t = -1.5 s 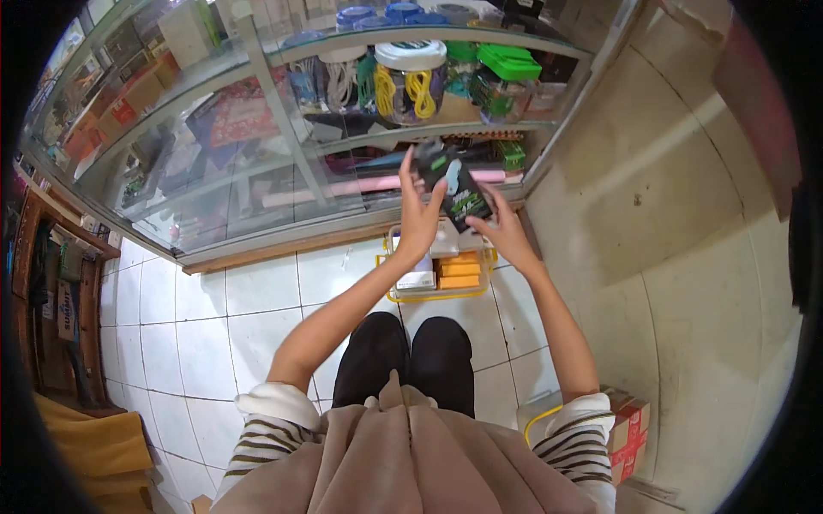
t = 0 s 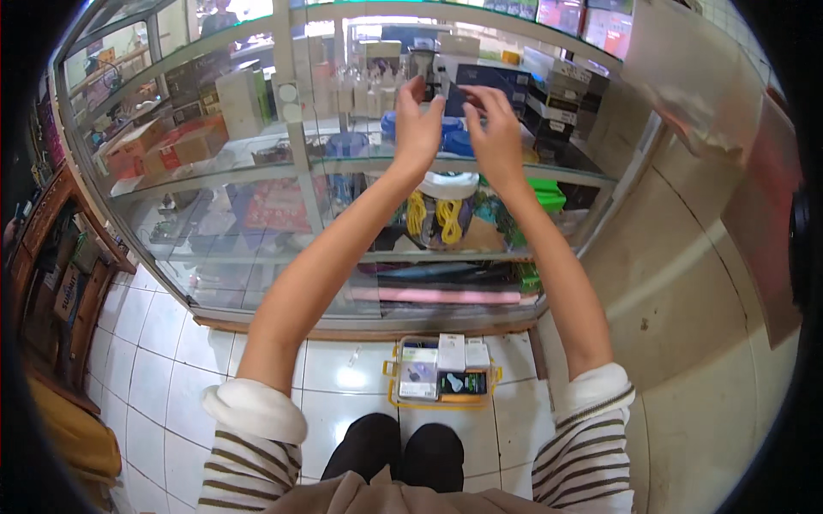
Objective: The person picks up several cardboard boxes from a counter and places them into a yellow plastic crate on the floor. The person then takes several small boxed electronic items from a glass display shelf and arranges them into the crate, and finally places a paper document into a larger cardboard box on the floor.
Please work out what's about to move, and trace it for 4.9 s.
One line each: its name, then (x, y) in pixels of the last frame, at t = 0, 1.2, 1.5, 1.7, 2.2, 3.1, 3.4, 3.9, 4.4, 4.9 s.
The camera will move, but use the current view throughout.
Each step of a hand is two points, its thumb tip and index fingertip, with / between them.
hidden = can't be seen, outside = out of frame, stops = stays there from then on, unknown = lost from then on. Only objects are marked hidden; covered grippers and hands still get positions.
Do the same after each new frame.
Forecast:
clear and black USB charger pack: (422, 69) (409, 64) (411, 59) (408, 54) (462, 213) (463, 378) (467, 377) (464, 379) stops
left hand: (439, 97)/(420, 81) (412, 72)/(401, 56) (418, 62)/(399, 56) (420, 53)/(396, 54) (474, 203)/(427, 191) (435, 388)/(419, 372) (444, 361)/(433, 345) (450, 373)/(438, 352) (448, 369)/(434, 349) (450, 286)/(441, 241)
right hand: (469, 107)/(465, 90) (420, 72)/(419, 50) (423, 70)/(420, 47) (428, 76)/(423, 49) (474, 274)/(502, 218) (479, 388)/(493, 363) (477, 378)/(492, 364) (467, 379)/(480, 360) (465, 374)/(470, 364) (509, 284)/(509, 264)

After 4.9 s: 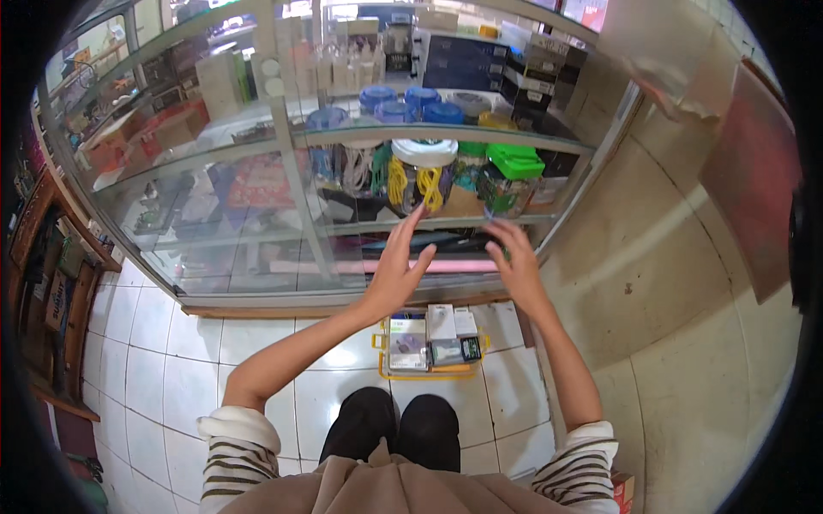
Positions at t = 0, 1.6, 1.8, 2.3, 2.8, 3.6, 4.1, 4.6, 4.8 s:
white earbud box with dark blue sides: (465, 46) (444, 229) (397, 305) (407, 333) stops
white earbud box with dark blue sides: (464, 66) (464, 66) hidden hidden hidden (457, 63) (456, 64) (441, 156) (421, 253)
left hand: (433, 250)/(423, 206) (399, 223)/(419, 216) (384, 324)/(378, 306) (397, 352)/(387, 333) (402, 336)/(378, 315) (423, 57)/(407, 64) (440, 50)/(428, 62) (369, 161)/(379, 158) (387, 284)/(383, 257)
right hand: (492, 247)/(491, 228) (463, 281)/(449, 270) (434, 350)/(418, 333) (418, 366)/(416, 348) (436, 321)/(434, 301) (433, 75)/(443, 47) (438, 71)/(438, 56) (464, 220)/(454, 177) (448, 316)/(431, 299)

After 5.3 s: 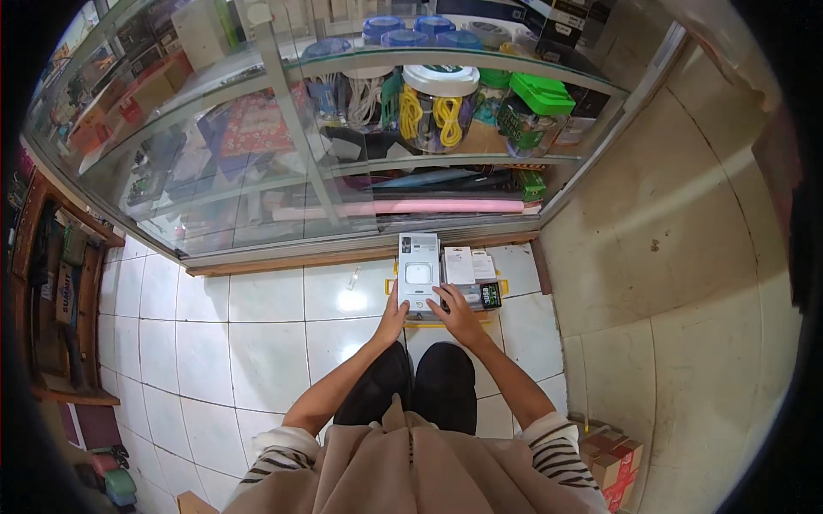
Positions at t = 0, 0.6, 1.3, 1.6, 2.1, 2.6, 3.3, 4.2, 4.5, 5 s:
white earbud box with yellow logo: outside outside outside (478, 2) (476, 8) (470, 47) (437, 235) (426, 275) stops
left hand: (407, 301)/(398, 282) (416, 277)/(402, 259) (462, 69)/(452, 33) outside outside (458, 20)/(438, 26) (409, 293)/(395, 255) (421, 278)/(398, 255) (419, 268)/(404, 249) (420, 269)/(405, 249)
right hand: (439, 316)/(430, 299) (429, 283)/(441, 260) (523, 74)/(532, 42) (445, 12)/outside (426, 16)/outside (477, 61)/(485, 34) (451, 314)/(448, 307) (436, 279)/(450, 256) (434, 272)/(449, 252) (436, 272)/(449, 253)

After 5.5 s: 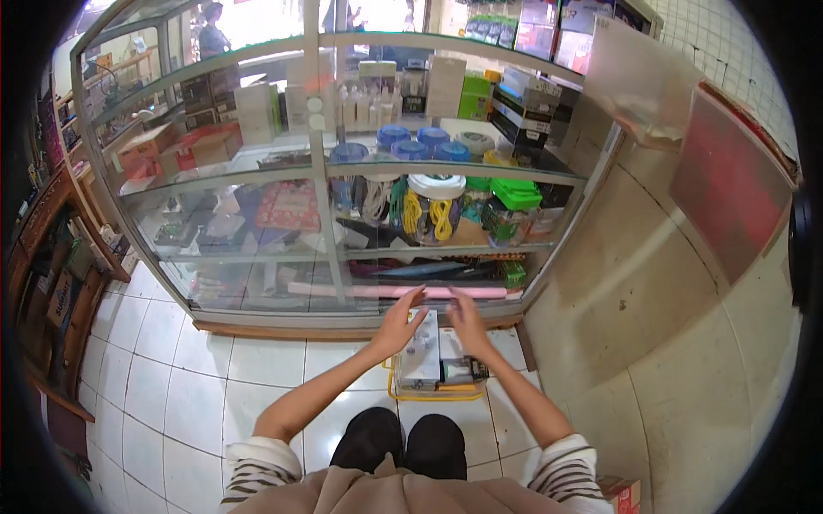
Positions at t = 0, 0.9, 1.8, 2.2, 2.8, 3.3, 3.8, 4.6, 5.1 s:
clear and black USB charger pack: (414, 90) (416, 90) (464, 145) (487, 310) (463, 364) (467, 370) (471, 370) (464, 364) (464, 364)
left hand: (426, 311)/(422, 286) (408, 87)/(399, 70) (448, 163)/(440, 128) (452, 320)/(449, 295) (450, 361)/(453, 345) (452, 382)/(457, 355) (464, 382)/(473, 343) (417, 96)/(414, 83) (406, 90)/(403, 85)
right hand: (448, 307)/(454, 287) (425, 84)/(422, 66) (476, 165)/(484, 145) (512, 313)/(526, 306) (477, 362)/(483, 359) (476, 369)/(488, 364) (476, 369)/(495, 358) (426, 106)/(424, 93) (415, 94)/(412, 81)

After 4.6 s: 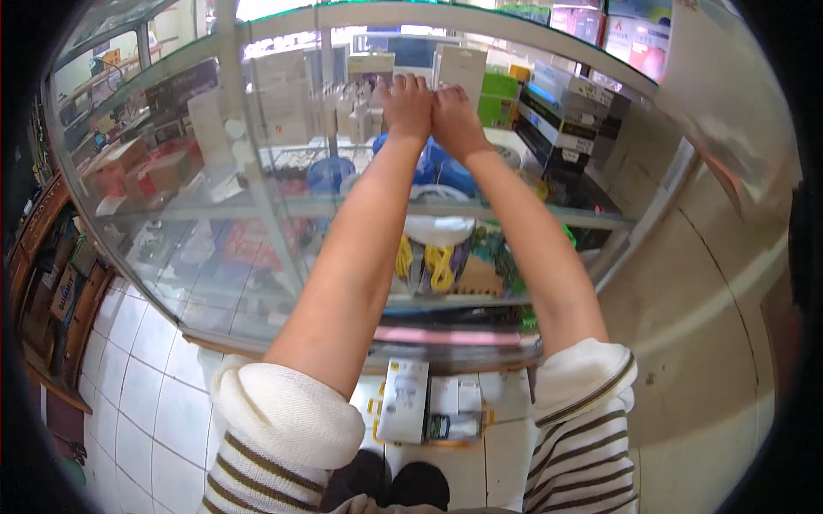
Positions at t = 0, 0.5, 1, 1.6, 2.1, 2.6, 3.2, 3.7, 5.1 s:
small white box: hidden hidden hidden (513, 163) (490, 385) (448, 396) stops
left hand: (421, 97)/(416, 80) (411, 89)/(409, 82) (408, 93)/(410, 83) (503, 169)/(503, 128) (474, 404)/(499, 379) (447, 382)/(451, 377) (452, 389)/(457, 373) (473, 249)/(470, 231) (411, 85)/(413, 74)
right hand: (431, 110)/(430, 93) (422, 94)/(418, 77) (430, 95)/(426, 86) (536, 172)/(544, 156) (501, 383)/(508, 366) (454, 387)/(456, 378) (452, 394)/(461, 382) (503, 289)/(502, 272) (416, 88)/(415, 72)

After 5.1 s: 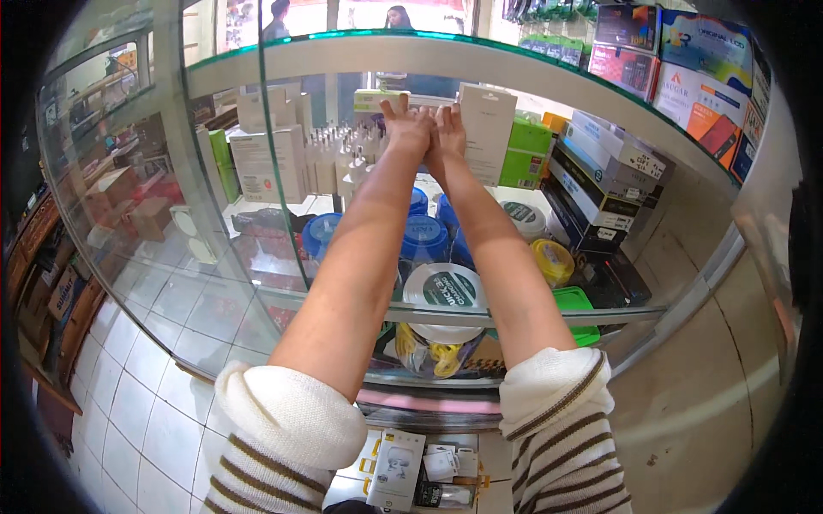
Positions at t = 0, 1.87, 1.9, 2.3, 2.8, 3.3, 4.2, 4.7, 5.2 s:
white earbud box with yellow logo: (396, 470) (396, 470) (396, 470) (396, 470) (396, 470) (396, 470) (393, 459) (409, 468) (436, 505)
clear and black USB charger pack: (444, 496) (444, 496) (444, 496) (444, 496) (444, 496) (444, 496) (446, 487) (447, 508) outside
small white box: hidden (472, 452) (470, 451) (451, 457) (453, 457) (443, 466) (448, 455) (462, 479) outside
clear plastic crate with yellow handles: (422, 478) (422, 478) (422, 478) (422, 478) (422, 478) (422, 478) (428, 471) (433, 487) outside
left hand: (421, 126)/(424, 112) (458, 447)/(456, 414) (458, 450)/(456, 417) (438, 450)/(442, 440) (436, 460)/(443, 442) (358, 435)/(357, 425) (374, 451)/(376, 440) (390, 455)/(396, 450) (425, 483)/(435, 479)
right hand: (427, 131)/(427, 111) (504, 460)/(517, 443) (498, 458)/(511, 440) (458, 457)/(466, 445) (456, 455)/(466, 446) (528, 480)/(531, 470) (480, 479)/(485, 471) (477, 513)/(484, 505) outside

